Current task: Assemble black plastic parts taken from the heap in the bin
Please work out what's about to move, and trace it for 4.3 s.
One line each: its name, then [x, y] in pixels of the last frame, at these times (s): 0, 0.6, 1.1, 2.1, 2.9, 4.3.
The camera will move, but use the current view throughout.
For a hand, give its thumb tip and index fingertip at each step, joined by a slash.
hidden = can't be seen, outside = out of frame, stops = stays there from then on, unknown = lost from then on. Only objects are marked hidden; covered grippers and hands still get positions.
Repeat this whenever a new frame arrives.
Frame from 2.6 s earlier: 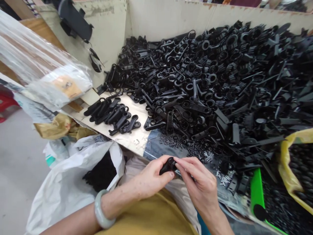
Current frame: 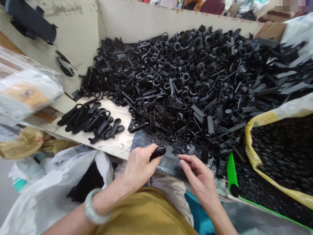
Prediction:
black ring-ended plastic arm: [156, 153] [167, 144] [151, 155] [152, 159] [152, 168] [149, 161]
thin metal pick tool: hidden hidden hidden hidden [166, 163] [154, 168]
left hand: [158, 155]/[157, 159] [164, 147]/[163, 151] [166, 156]/[158, 161] [165, 163]/[158, 167] [162, 174]/[161, 166] [152, 161]/[151, 169]
right hand: [183, 161]/[178, 158] [184, 158]/[179, 159] [169, 161]/[164, 161] [166, 165]/[165, 167] [167, 164]/[164, 161] [164, 170]/[156, 167]

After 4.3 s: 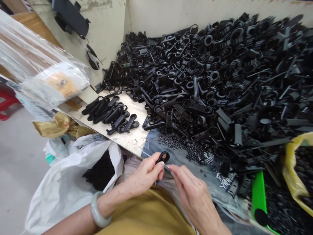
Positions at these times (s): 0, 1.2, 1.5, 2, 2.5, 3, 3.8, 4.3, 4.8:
black ring-ended plastic arm: [162, 161] [162, 158] [154, 151] [161, 155] [163, 155] [166, 156] [166, 152] [165, 148] [162, 151]
flat black plastic lever: hidden hidden hidden hidden hidden hidden [229, 118] [237, 133] [174, 154]
thin metal pick tool: [167, 170] [203, 165] [214, 164] [183, 130] [229, 117] [230, 111] [239, 112] hidden hidden
left hand: [166, 162]/[163, 170] [166, 159]/[165, 162] [159, 151]/[156, 152] [166, 153]/[168, 145] [166, 152]/[168, 145] [170, 154]/[171, 145] [165, 148]/[171, 142] [166, 144]/[170, 138] [167, 146]/[168, 141]
right hand: [178, 174]/[169, 169] [173, 173]/[165, 161] [208, 165]/[203, 157] [185, 133]/[184, 132] [234, 120]/[227, 119] [228, 114]/[226, 114] [238, 113]/[238, 111] [225, 128]/[222, 126] [172, 166]/[168, 153]

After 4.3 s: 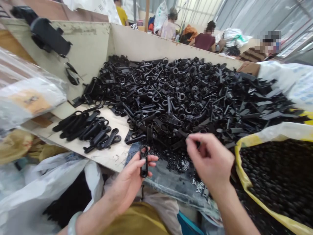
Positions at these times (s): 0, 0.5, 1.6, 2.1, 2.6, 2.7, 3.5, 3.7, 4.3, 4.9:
black ring-ended plastic arm: [144, 162] [144, 164] [149, 174] [151, 175] [149, 174] [146, 168] [110, 131] stops
flat black plastic lever: [198, 144] [154, 167] [149, 173] [149, 177] [144, 177] [141, 170] hidden hidden hidden hidden
black ring-ended plastic arm: hidden hidden hidden hidden hidden hidden [135, 162] [140, 177] [141, 178] [138, 176]
thin metal pick tool: hidden hidden hidden hidden hidden hidden hidden hidden [164, 146] [194, 132]
left hand: [146, 158]/[150, 151] [146, 160]/[148, 154] [148, 171]/[145, 152] [145, 187]/[145, 160] [138, 184]/[141, 188] [131, 178]/[134, 185] [123, 152]/[128, 162] [145, 167]/[149, 172] [150, 166]/[152, 164] [146, 165]/[149, 166]
right hand: [190, 140]/[188, 139] [152, 180]/[148, 167] [154, 176]/[156, 172] [149, 177]/[154, 186] unknown

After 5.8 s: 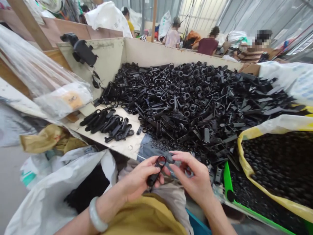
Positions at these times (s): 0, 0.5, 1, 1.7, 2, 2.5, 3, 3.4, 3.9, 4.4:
black ring-ended plastic arm: [156, 172] [162, 176] [159, 183] [157, 182] [161, 181] [151, 177] [145, 186] [147, 187] [157, 173] [151, 147]
small black plastic insert: [169, 158] [167, 172] [163, 179] [159, 179] [163, 180] [155, 173] [150, 180] [154, 176] [164, 166] hidden
left hand: [165, 169]/[167, 162] [172, 180]/[173, 175] [168, 188]/[170, 186] [159, 187]/[165, 185] [157, 185]/[167, 174] [156, 185]/[159, 177] [151, 194]/[152, 191] [159, 185]/[158, 186] [168, 172]/[166, 177] [149, 148]/[147, 152]
right hand: [175, 163]/[174, 158] [175, 181]/[169, 179] [175, 182]/[164, 177] [166, 184]/[162, 170] [164, 181]/[161, 170] [158, 174]/[154, 166] [152, 184]/[148, 174] [158, 179]/[151, 171] [166, 169]/[159, 160] [175, 154]/[172, 155]

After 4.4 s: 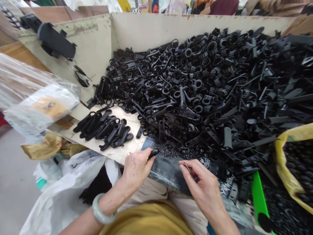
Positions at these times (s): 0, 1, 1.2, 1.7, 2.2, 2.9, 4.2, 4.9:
black ring-ended plastic arm: [153, 154] [155, 153] [156, 156] [155, 167] [158, 159] [156, 159] [147, 156] [152, 160]
thin metal pick tool: [188, 169] [172, 162] [177, 167] [175, 171] hidden hidden [177, 154] [181, 162]
left hand: [150, 155]/[149, 160] [152, 155]/[152, 158] [156, 158]/[156, 161] [160, 167]/[158, 171] [159, 160]/[155, 166] [159, 158]/[155, 166] [160, 157]/[157, 163] [165, 161]/[162, 166]
right hand: [183, 167]/[179, 166] [175, 164]/[168, 161] [173, 165]/[168, 165] [166, 167]/[166, 175] [168, 164]/[162, 163] [168, 159]/[166, 164] [179, 155]/[177, 158] [170, 164]/[167, 166]

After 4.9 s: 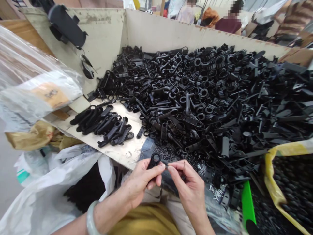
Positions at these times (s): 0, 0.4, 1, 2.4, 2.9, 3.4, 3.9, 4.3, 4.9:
black ring-ended plastic arm: [154, 162] [157, 166] [163, 178] [157, 166] [158, 167] [153, 162] [156, 164] [170, 171] [157, 164]
thin metal pick tool: [182, 166] [185, 171] [179, 176] hidden [162, 172] [179, 162] [196, 152] [218, 134] hidden
left hand: [168, 163]/[163, 169] [171, 170]/[167, 173] [174, 183]/[172, 179] [159, 169]/[158, 174] [159, 170]/[161, 174] [161, 165]/[156, 163] [162, 159]/[161, 162] [175, 163]/[175, 163] [174, 172]/[164, 158]
right hand: [171, 167]/[168, 169] [172, 171]/[169, 173] [179, 177]/[177, 175] [174, 183]/[164, 171] [171, 182]/[159, 171] [163, 179]/[156, 163] [207, 152]/[200, 145] [219, 137]/[216, 139] [183, 180]/[183, 169]

